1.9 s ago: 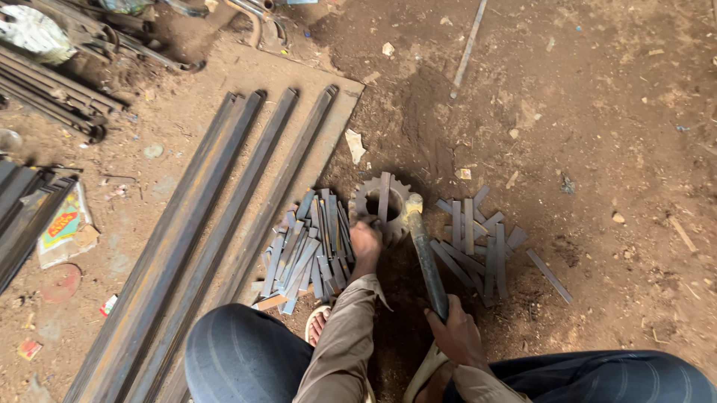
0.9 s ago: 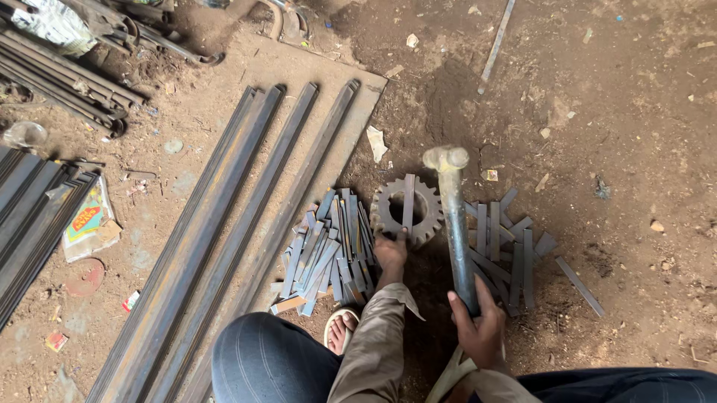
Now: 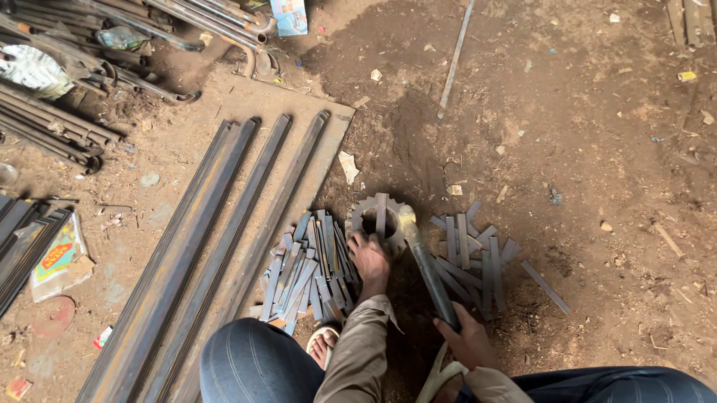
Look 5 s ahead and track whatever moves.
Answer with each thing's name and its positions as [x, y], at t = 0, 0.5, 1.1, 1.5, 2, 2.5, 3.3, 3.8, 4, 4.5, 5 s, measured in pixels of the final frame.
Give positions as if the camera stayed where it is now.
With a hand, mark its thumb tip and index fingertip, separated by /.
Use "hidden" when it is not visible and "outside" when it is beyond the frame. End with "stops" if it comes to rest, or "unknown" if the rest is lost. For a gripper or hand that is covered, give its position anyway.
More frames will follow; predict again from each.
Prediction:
left hand: [376, 240]/[373, 235] [389, 248]/[368, 256] [377, 239]/[386, 247] [379, 213]/[398, 225] [387, 228]/[387, 229] [393, 222]/[378, 221] [372, 221]/[364, 224] [345, 208]/[336, 214] [347, 218]/[346, 222] [372, 240]/[373, 244] [379, 222]/[384, 228]
right hand: [438, 317]/[449, 305] [433, 316]/[448, 306] [432, 309]/[446, 306] [442, 299]/[442, 310] [438, 301]/[452, 303] [435, 311]/[448, 315] [425, 304]/[429, 314] stops

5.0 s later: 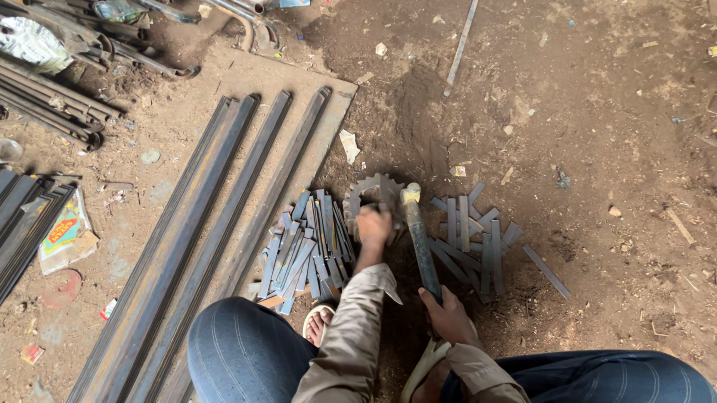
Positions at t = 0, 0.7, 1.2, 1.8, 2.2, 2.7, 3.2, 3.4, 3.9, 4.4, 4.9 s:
hammer with dark handle: [422, 249] [423, 250] [418, 230] [421, 240] stops
short flat metal strip: [384, 199] [383, 196] [384, 198] [380, 203] [383, 201] [372, 208] [379, 194] [383, 196] [387, 190] [381, 200] [380, 200]
left hand: [381, 201]/[386, 208] [374, 231]/[369, 217] [382, 241]/[376, 221] [372, 238]/[373, 225] [382, 214]/[387, 214] [379, 201]/[384, 203] [373, 215]/[374, 214] [373, 216]/[367, 216] [400, 220]/[380, 211] [371, 212]/[373, 221] [375, 202]/[378, 209]
right hand: [421, 289]/[428, 301] [424, 291]/[432, 299] [417, 280]/[420, 272] [428, 281]/[438, 275] [427, 279]/[431, 283] [428, 277]/[428, 286] [424, 280]/[432, 288] [424, 281]/[433, 294] [431, 287]/[443, 288] [424, 282]/[426, 296] [424, 280]/[427, 299]

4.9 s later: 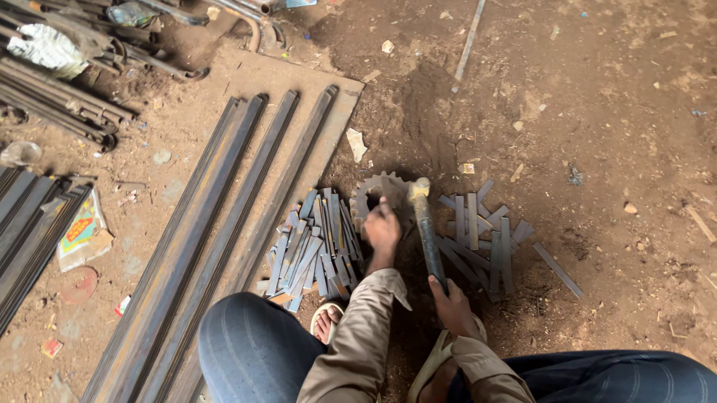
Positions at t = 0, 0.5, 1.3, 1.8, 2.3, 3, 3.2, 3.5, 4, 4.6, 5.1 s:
hammer with dark handle: [428, 237] [429, 242] [437, 230] [424, 256] [423, 243] [423, 246] [419, 249] [420, 248] [427, 247] [425, 249] [430, 254]
short flat metal strip: [388, 197] [389, 197] [384, 205] [410, 188] [456, 214] stops
short flat metal strip: hidden hidden hidden hidden hidden hidden hidden [330, 223] [375, 199] [379, 202] [385, 199]
left hand: [382, 199]/[385, 206] [389, 223]/[387, 229] [387, 231]/[385, 239] [408, 194]/[402, 196] [332, 279]/[332, 281] [345, 272]/[344, 276] [341, 269]/[336, 270] [340, 225]/[334, 224] [352, 219]/[363, 216] [380, 195]/[390, 209] [380, 219]/[377, 229]
right hand: [432, 277]/[436, 296] [427, 290]/[437, 302] [431, 284]/[441, 277] [419, 300]/[439, 289] [419, 296]/[435, 293] [421, 301]/[439, 298] [415, 299]/[435, 293] [417, 299]/[434, 290] [421, 297]/[435, 297] [419, 303]/[434, 303] [428, 305]/[442, 305]

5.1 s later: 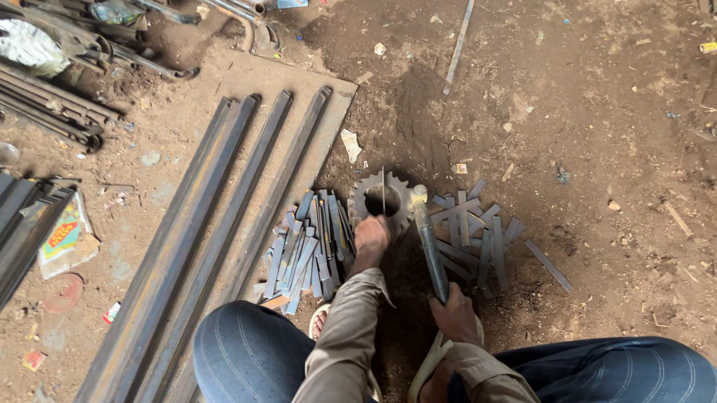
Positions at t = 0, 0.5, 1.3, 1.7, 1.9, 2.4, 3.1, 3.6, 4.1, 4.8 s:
hammer with dark handle: [430, 246] [441, 235] [419, 218] [431, 238] [432, 240] [436, 240] [435, 240] [434, 242] [436, 243] [422, 218]
short flat metal strip: [383, 195] [388, 195] [378, 200] [375, 200] [377, 194] [401, 196] [381, 196] stops
left hand: [379, 214]/[376, 224] [385, 220]/[378, 227] [381, 228]/[372, 230] [378, 221]/[374, 228] [383, 206]/[377, 208] [390, 199]/[401, 201] [389, 215]/[371, 212] [375, 192]/[390, 198] [384, 206]/[378, 219] [386, 217]/[381, 226]
right hand: [430, 294]/[442, 294] [423, 284]/[437, 281] [417, 264]/[427, 263] [430, 284]/[452, 277] [430, 289]/[454, 282] [429, 281]/[442, 285] [428, 287]/[440, 297] [427, 289]/[441, 299] [430, 290]/[439, 293] [425, 268]/[438, 250]

